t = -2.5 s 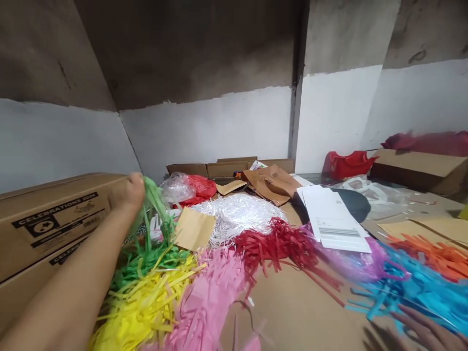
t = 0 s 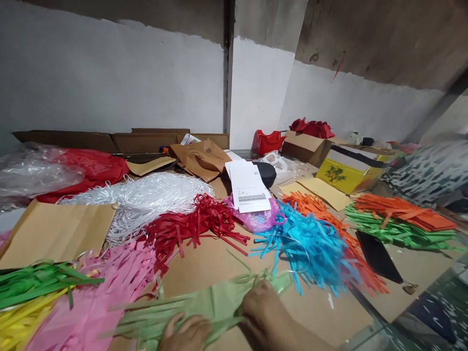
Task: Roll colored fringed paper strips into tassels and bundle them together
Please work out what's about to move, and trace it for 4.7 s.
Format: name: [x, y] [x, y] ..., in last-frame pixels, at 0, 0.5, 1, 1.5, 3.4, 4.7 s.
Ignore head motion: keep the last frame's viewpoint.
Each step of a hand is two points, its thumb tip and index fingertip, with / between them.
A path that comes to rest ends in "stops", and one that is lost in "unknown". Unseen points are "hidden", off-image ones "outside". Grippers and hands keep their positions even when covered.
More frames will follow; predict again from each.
light green fringed paper sheet: [214, 304] [212, 301] [211, 302] [212, 297] [209, 288] [208, 291]
right hand: [239, 318]/[238, 321] [228, 283]/[231, 290] [229, 280]/[231, 282] [226, 301]/[222, 292] [228, 277]/[229, 277] [225, 281]/[226, 281]

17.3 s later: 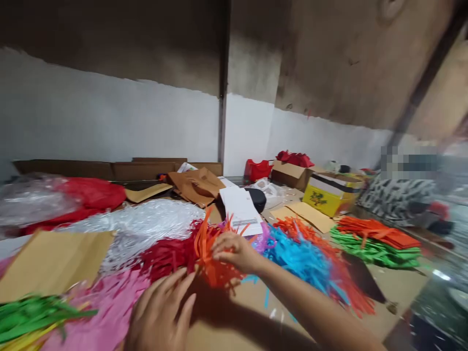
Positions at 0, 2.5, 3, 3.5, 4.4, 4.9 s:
orange fringed paper sheet: [213, 253] [206, 331] outside outside [206, 349] [207, 346]
right hand: [207, 258]/[210, 258] outside/[227, 348] outside [221, 335]/[222, 340] [215, 337]/[215, 324] [221, 342]/[213, 328]

